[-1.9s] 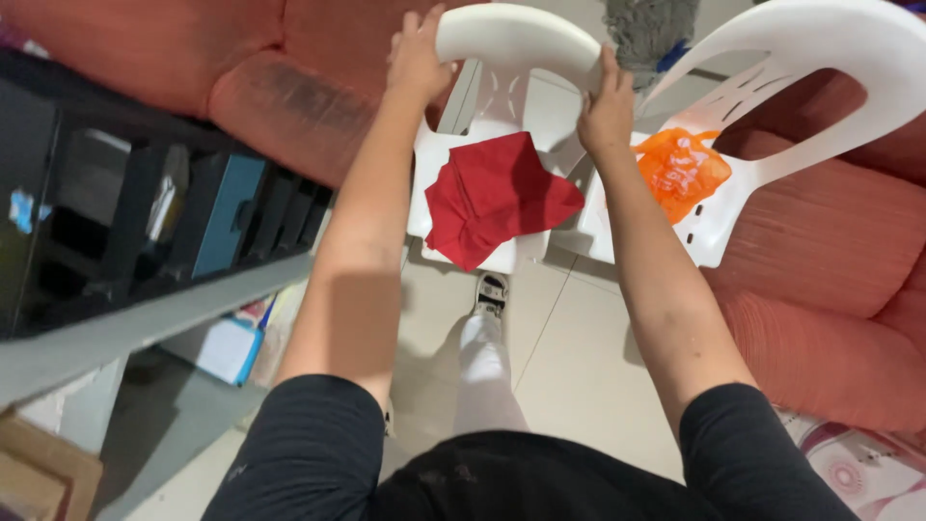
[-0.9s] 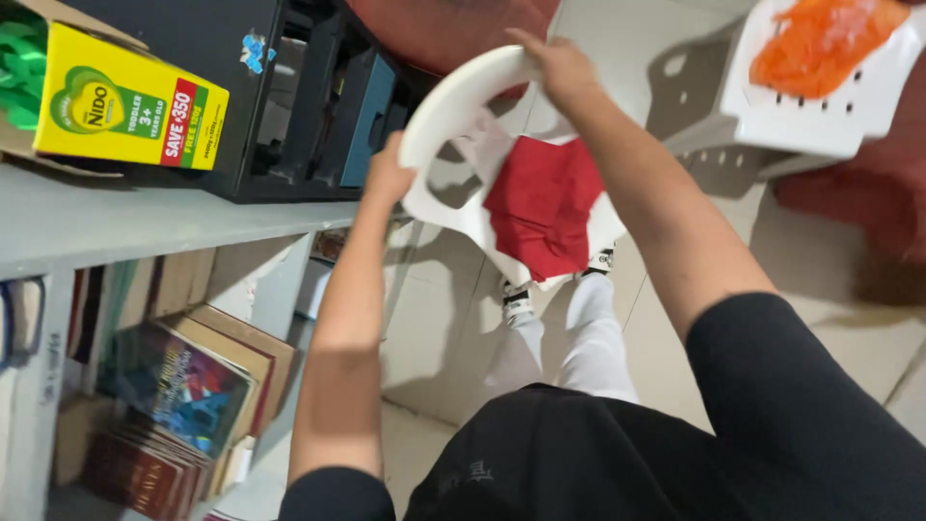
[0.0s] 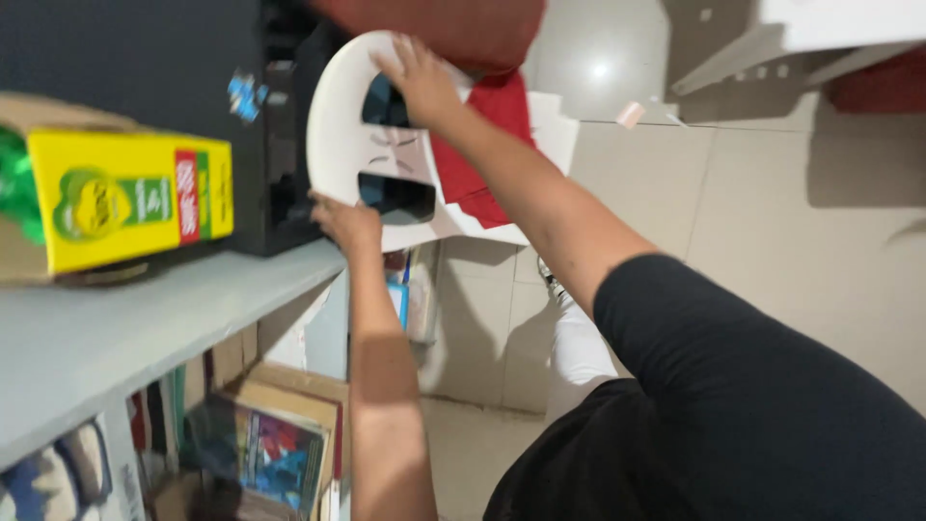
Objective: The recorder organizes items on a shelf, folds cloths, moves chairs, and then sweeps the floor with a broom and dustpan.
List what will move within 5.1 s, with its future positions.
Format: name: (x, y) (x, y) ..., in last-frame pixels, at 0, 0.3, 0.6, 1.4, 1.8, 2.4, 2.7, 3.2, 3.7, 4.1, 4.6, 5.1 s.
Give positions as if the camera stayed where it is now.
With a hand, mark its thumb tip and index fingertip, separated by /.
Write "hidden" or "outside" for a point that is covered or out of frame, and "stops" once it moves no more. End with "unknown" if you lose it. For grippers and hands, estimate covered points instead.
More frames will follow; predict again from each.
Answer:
white plastic chair with red cloth: (431, 156) (447, 173) stops
white plastic chair with orange bag: (839, 29) (839, 29) (839, 29) (839, 29) (839, 29) (839, 29) (839, 29) outside outside (793, 9) (730, 165) (626, 306)
left hand: (359, 203)/(308, 195) (427, 172)/(372, 151) (613, 168)/(594, 118) outside outside outside outside outside outside outside (678, 194)/(647, 205) (569, 395)/(553, 400)
right hand: (410, 89)/(373, 51) (524, 189)/(514, 140) (630, 197)/(638, 136) outside outside outside outside outside outside outside (874, 11)/outside (653, 254)/(657, 233)

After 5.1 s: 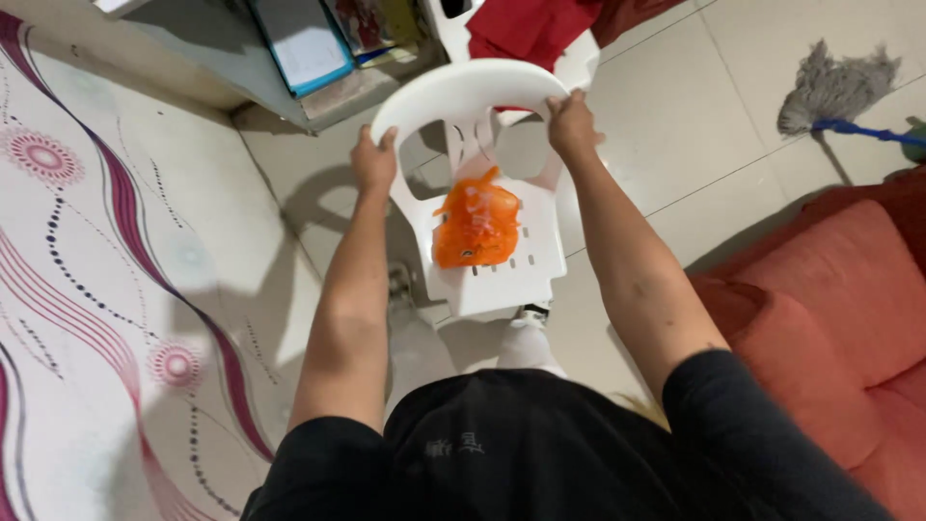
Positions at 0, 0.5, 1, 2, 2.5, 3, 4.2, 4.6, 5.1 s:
white plastic chair with orange bag: (477, 188) (396, 133) (392, 98) (390, 94) (391, 82) stops
left hand: (394, 128)/(377, 128) (261, 50)/(241, 52) (264, 26)/(245, 34) (284, 25)/(262, 33) (404, 75)/(400, 34) (519, 169)/(542, 120) outside outside (812, 512)/(810, 504)
right hand: (551, 94)/(565, 96) (422, 31)/(441, 36) outside outside (411, 77)/(434, 34) (510, 180)/(563, 153) outside outside outside

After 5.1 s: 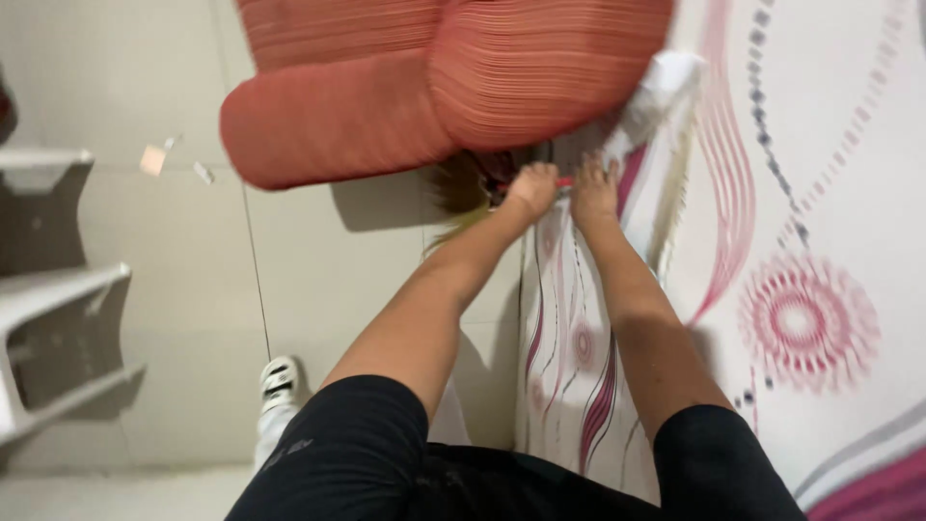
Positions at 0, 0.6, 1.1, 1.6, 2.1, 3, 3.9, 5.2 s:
straw broom with red handle: (499, 188) (496, 225) (439, 249) (330, 205) (248, 7) (275, 123) (146, 5) (162, 117)
pink long-handled dustpan: (496, 171) (449, 182) (344, 267) (226, 286) (160, 265) (145, 258) (112, 254) (141, 259)
left hand: (548, 182)/(548, 174) (466, 223)/(466, 220) (277, 272)/(279, 269) (116, 371)/(130, 372) (121, 385)/(123, 386) (93, 337)/(93, 338) (72, 327)/(78, 327) (109, 322)/(108, 324)
right hand: (574, 189)/(579, 164) (522, 269)/(523, 254) (431, 320)/(432, 314) (298, 323)/(297, 305) (187, 143)/(198, 116) (154, 152)/(169, 153) (16, 42)/(20, 32) (64, 114)/(69, 107)

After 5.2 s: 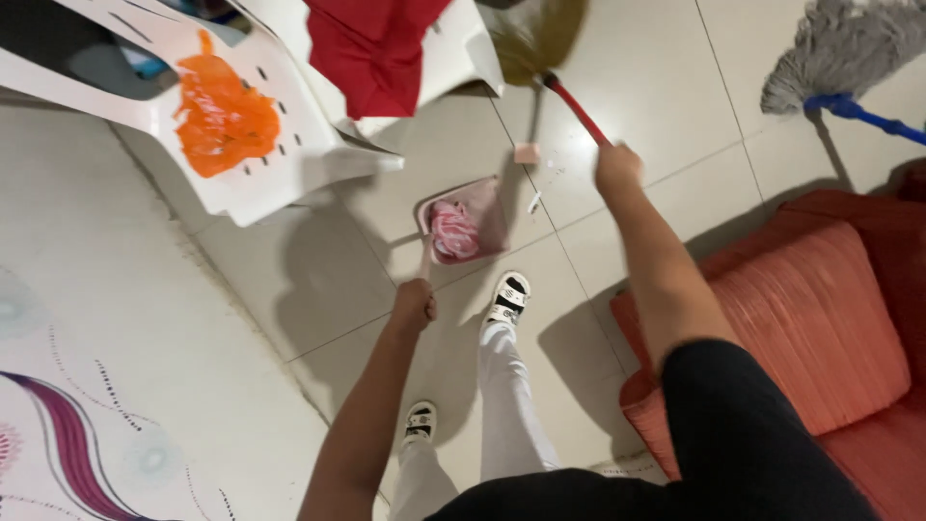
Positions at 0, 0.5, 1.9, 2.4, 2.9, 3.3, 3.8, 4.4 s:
straw broom with red handle: (553, 84) (699, 43) (381, 164) (499, 213) (681, 212) (599, 218) (610, 218) (548, 234)
pink long-handled dustpan: (463, 223) (460, 223) (447, 233) (444, 252) (455, 251) (434, 235) (437, 226) (438, 234)
left hand: (427, 286)/(427, 290) (425, 286)/(430, 286) (424, 291)/(426, 290) (410, 305)/(410, 301) (389, 309)/(386, 310) (401, 282)/(401, 283) (384, 267)/(386, 259) (396, 256)/(404, 246)
right hand: (604, 160)/(608, 152) (782, 175)/(777, 153) (433, 244)/(431, 237) (531, 278)/(529, 283) (732, 347)/(741, 326) (580, 282)/(584, 281) (611, 347)/(619, 332) (570, 319)/(573, 311)

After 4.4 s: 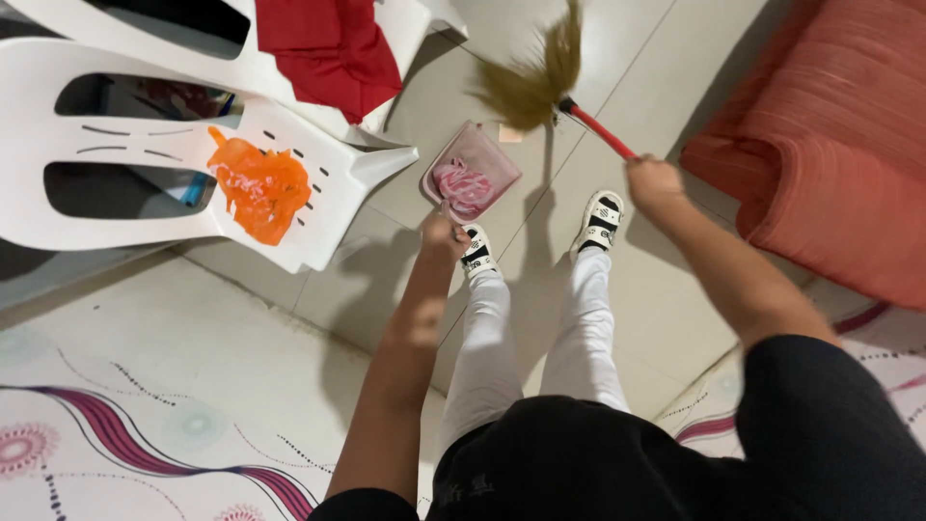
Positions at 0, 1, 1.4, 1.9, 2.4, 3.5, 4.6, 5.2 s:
straw broom with red handle: (570, 109) (529, 193) (702, 116) (543, 175) (642, 122) (673, 184) (503, 117) (511, 142)
pink long-handled dustpan: (472, 174) (470, 171) (479, 163) (463, 165) (463, 155) (495, 193) (472, 265) (497, 259)
left hand: (447, 215)/(449, 202) (475, 202)/(476, 200) (449, 184)/(460, 199) (467, 190)/(460, 182) (456, 184)/(453, 176) (442, 259)/(438, 265) (472, 355)/(474, 359) (478, 357)/(480, 362)
right hand: (637, 174)/(637, 166) (588, 264)/(586, 253) (743, 213)/(750, 206) (561, 250)/(565, 244) (634, 207)/(640, 204) (702, 328)/(714, 306) (594, 192)/(588, 174) (595, 179)/(589, 167)

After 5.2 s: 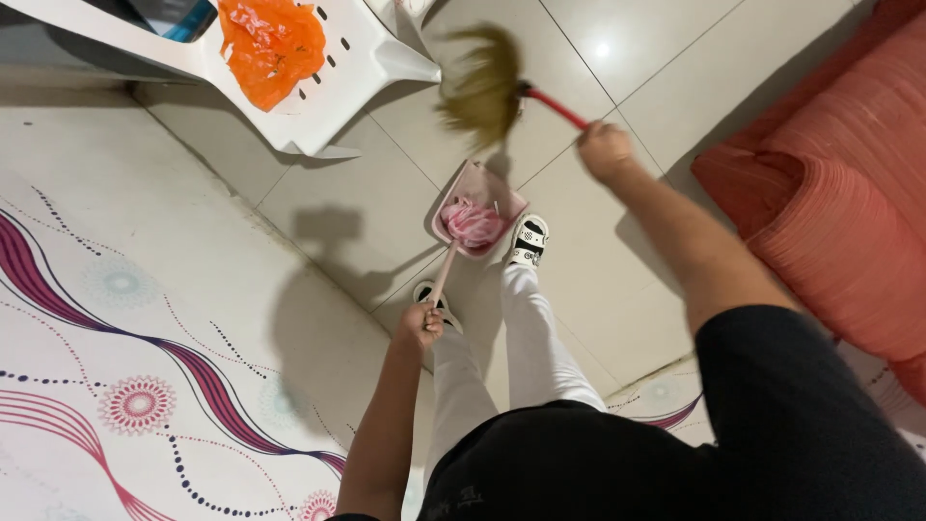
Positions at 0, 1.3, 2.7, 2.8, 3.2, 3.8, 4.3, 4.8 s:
straw broom with red handle: (528, 91) (598, 222) (506, 203) (475, 198) (562, 293) (434, 205) (535, 321) (559, 300)
pink long-handled dustpan: (477, 211) (444, 151) (463, 163) (458, 155) (450, 157) (434, 161) (452, 157) (476, 202)
small peach paper scrap: (524, 92) (524, 92) (467, 166) (470, 163) (461, 158) (460, 163) (460, 167) (491, 208)
left hand: (431, 301)/(432, 306) (408, 155)/(405, 165) (450, 176)/(458, 169) (452, 175)/(458, 169) (396, 163)/(397, 169) (423, 205)/(424, 205) (361, 149)/(356, 153) (311, 271)/(313, 273)
right hand: (597, 153)/(594, 140) (564, 322)/(576, 313) (458, 245)/(463, 248) (441, 255)/(445, 253) (542, 422)/(555, 408) (405, 257)/(406, 260) (498, 441)/(503, 428) (551, 376)/(543, 374)

